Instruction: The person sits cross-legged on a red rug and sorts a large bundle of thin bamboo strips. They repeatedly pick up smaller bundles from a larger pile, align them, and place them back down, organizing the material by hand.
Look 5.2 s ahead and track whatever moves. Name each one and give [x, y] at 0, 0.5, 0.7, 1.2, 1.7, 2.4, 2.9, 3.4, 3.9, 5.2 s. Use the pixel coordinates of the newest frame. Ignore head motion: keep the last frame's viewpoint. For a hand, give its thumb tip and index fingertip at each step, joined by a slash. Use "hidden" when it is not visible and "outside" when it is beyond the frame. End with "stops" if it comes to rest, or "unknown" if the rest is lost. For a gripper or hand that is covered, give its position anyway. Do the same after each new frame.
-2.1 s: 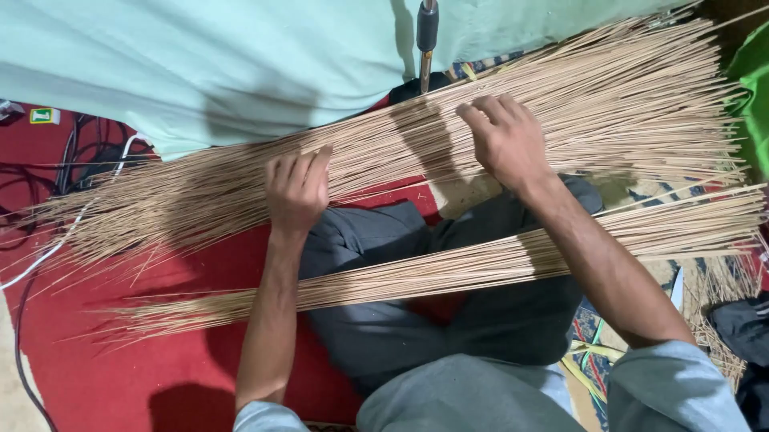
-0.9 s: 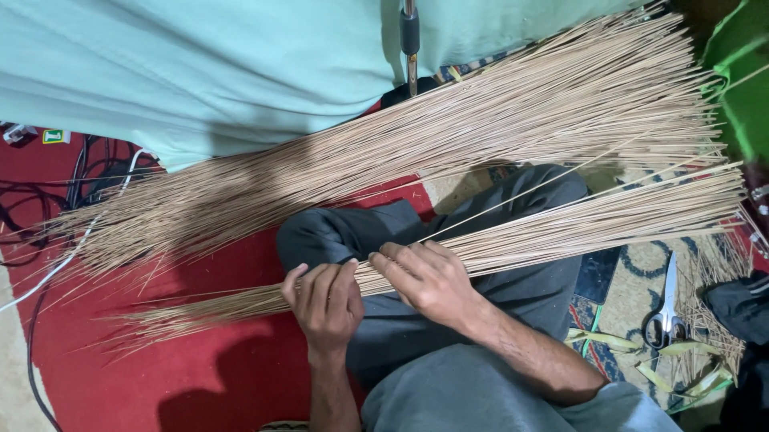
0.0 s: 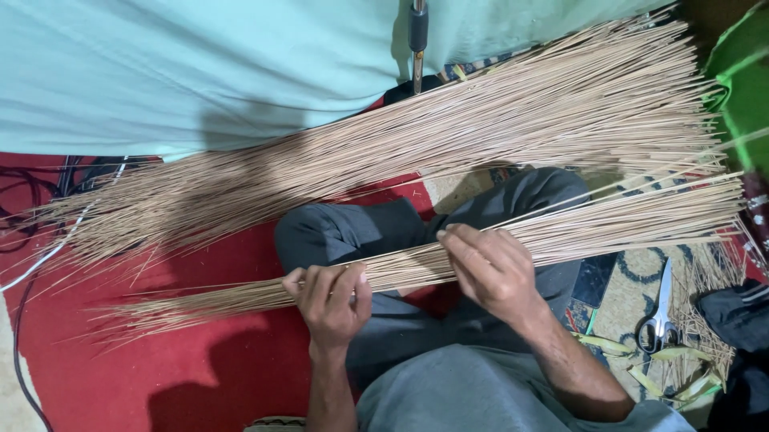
thin bamboo strip: [439, 242] [439, 243] [435, 244] [406, 256] [385, 259] [388, 257] [394, 264] [388, 268] [395, 276] [412, 277]
left hand: [361, 274]/[366, 266] [405, 269]/[408, 258] [385, 271]/[390, 263] [409, 274]/[405, 261] [357, 273]/[355, 270] [376, 271]/[374, 267] [413, 270]/[414, 264] [405, 276]/[396, 266] [416, 278]/[417, 273] [411, 279]/[408, 277]
right hand: [449, 244]/[444, 242] [431, 263]/[424, 258] [438, 256]/[431, 249] [449, 252]/[443, 253] [482, 239]/[478, 236] [476, 245]/[471, 240] [446, 263]/[441, 262] [455, 272]/[442, 259] [448, 280]/[432, 274] [439, 273]/[433, 272]

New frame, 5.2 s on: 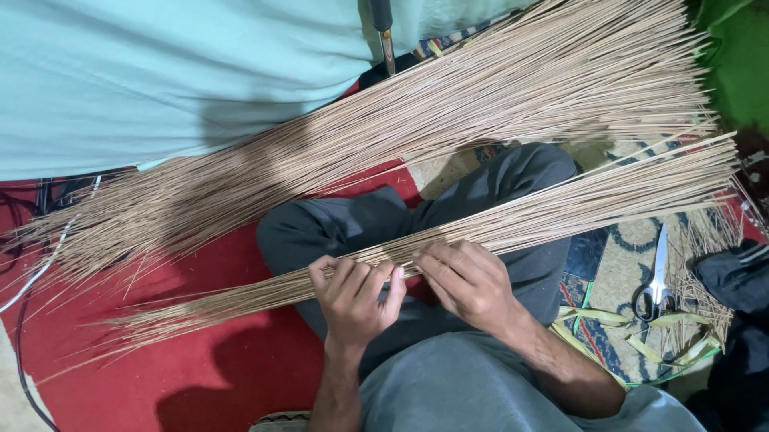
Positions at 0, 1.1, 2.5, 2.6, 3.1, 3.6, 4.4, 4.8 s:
thin bamboo strip: [396, 266] [400, 251] [435, 230] [443, 227] [438, 229] [437, 234] [438, 232] [444, 230]
left hand: [397, 269]/[394, 266] [366, 267]/[362, 267] [371, 261]/[372, 262] [380, 259]/[379, 262] [367, 262]/[365, 261] [376, 258]/[373, 254] [366, 258]/[365, 258] [384, 257]/[381, 255]
right hand: [422, 262]/[417, 260] [455, 227]/[454, 227] [458, 221]/[454, 219] [443, 233]/[441, 229] [450, 225]/[449, 222] [433, 237]/[435, 233] [431, 234]/[433, 231] [408, 246]/[410, 245]

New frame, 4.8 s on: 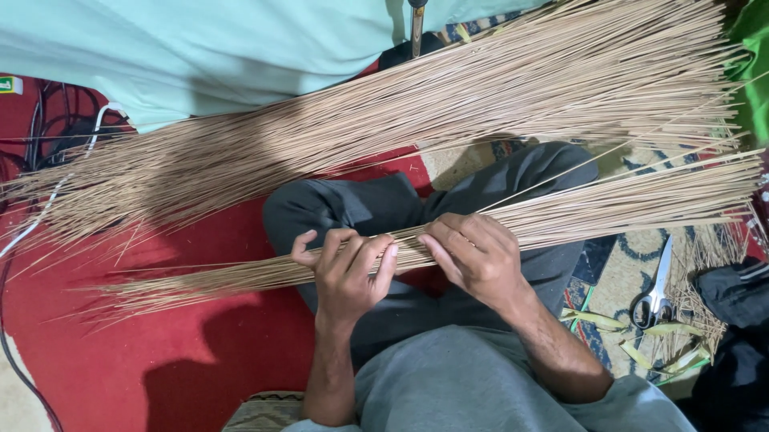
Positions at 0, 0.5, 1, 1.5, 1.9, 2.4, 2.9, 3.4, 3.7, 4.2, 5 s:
thin bamboo strip: [464, 218] [462, 212] [456, 212] [453, 210] [457, 212] [452, 216] [424, 225] [382, 236] [367, 240] [349, 242] [329, 248]
left hand: [400, 241]/[396, 239] [364, 249]/[360, 252] [388, 248]/[379, 234] [369, 242]/[357, 240] [391, 242]/[371, 245] [408, 239]/[386, 243] [407, 241]/[379, 237] [389, 241]/[361, 238] [401, 239]/[373, 246] [414, 242]/[391, 238] [398, 241]/[380, 243]
right hand: [424, 233]/[426, 231] [411, 235]/[415, 231] [438, 222]/[433, 220] [455, 210]/[453, 208] [439, 220]/[438, 218] [436, 224]/[433, 222] [458, 215]/[457, 213] [468, 213]/[469, 211] [448, 223]/[446, 219] [447, 228]/[443, 227] [458, 221]/[452, 222]

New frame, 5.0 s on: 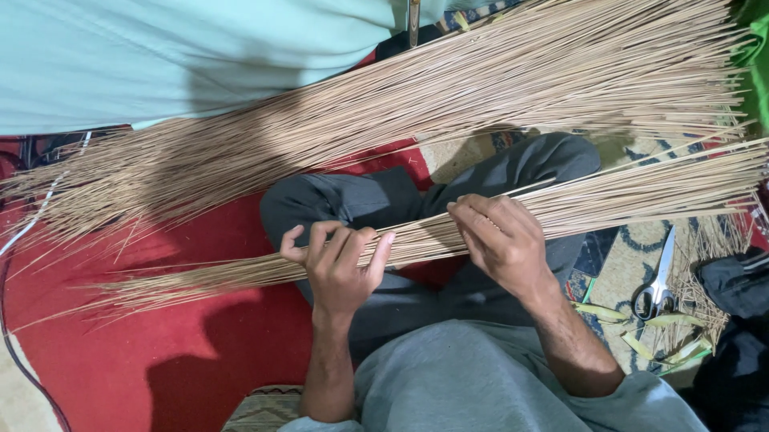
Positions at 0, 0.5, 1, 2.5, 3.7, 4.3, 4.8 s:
thin bamboo strip: [327, 241] [340, 221] [367, 216] [403, 208] [417, 241] hidden hidden
left hand: [397, 234]/[379, 236] [333, 226]/[338, 221] [340, 227]/[343, 221] [315, 230]/[321, 226] [352, 297]/[340, 254] [443, 232]/[431, 186] [401, 179]/[394, 154]
right hand: [458, 213]/[452, 214] [512, 175]/[505, 173] [494, 180]/[487, 182] [493, 192]/[489, 192] [472, 226]/[464, 223] [468, 234]/[457, 221] [452, 148]/[447, 141]

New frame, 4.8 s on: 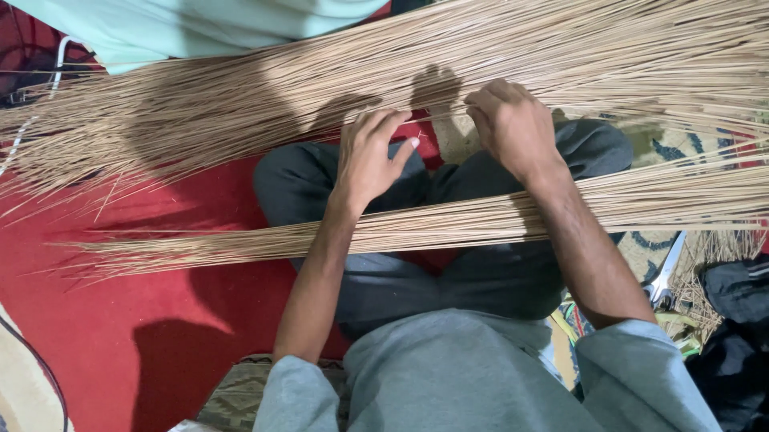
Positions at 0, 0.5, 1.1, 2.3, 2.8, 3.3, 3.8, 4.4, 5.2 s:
thin bamboo strip: hidden hidden [409, 83] [361, 171] [397, 188] [418, 189] [429, 190] [433, 197] [412, 198]
left hand: [416, 142]/[410, 114] [363, 115]/[370, 98] [368, 98]/[371, 90] [295, 182]/[313, 169] [353, 197]/[370, 188] [365, 202]/[380, 190] [355, 206]/[375, 197] [371, 214]/[389, 210] [375, 207]/[385, 206]
right hand: [474, 112]/[469, 104] [460, 89]/[448, 71] [457, 81]/[446, 68] [486, 160]/[479, 160] [467, 182]/[457, 180] [481, 182]/[471, 183] [490, 183]/[480, 184] [495, 184]/[486, 184] [506, 178]/[496, 177]

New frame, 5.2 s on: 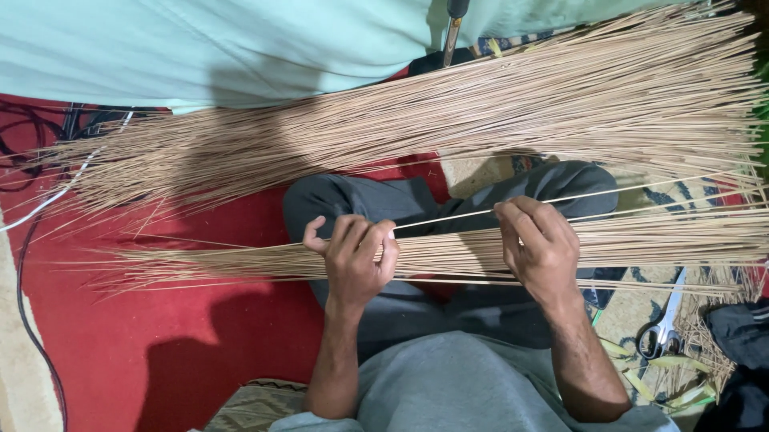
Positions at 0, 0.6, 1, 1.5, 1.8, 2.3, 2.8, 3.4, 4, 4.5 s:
thin bamboo strip: [421, 223] [395, 233] [363, 240] [331, 237] [317, 238] [280, 241] [314, 233] [379, 229] [447, 226] [456, 227]
left hand: [387, 228]/[397, 227] [391, 235]/[397, 236] [421, 237]/[428, 237] [421, 233]/[423, 224] [414, 229]/[421, 229] [443, 225]/[448, 225] [398, 228]/[406, 221] [412, 230]/[419, 226] [423, 232]/[431, 228] [417, 234]/[423, 233]
right hand: [505, 211]/[496, 209] [505, 214]/[498, 213] [472, 230]/[466, 228] [489, 220]/[481, 219] [487, 220]/[481, 212] [473, 222]/[466, 220] [544, 208]/[530, 205] [510, 220]/[502, 219] [482, 226]/[476, 225] [471, 230]/[465, 226]

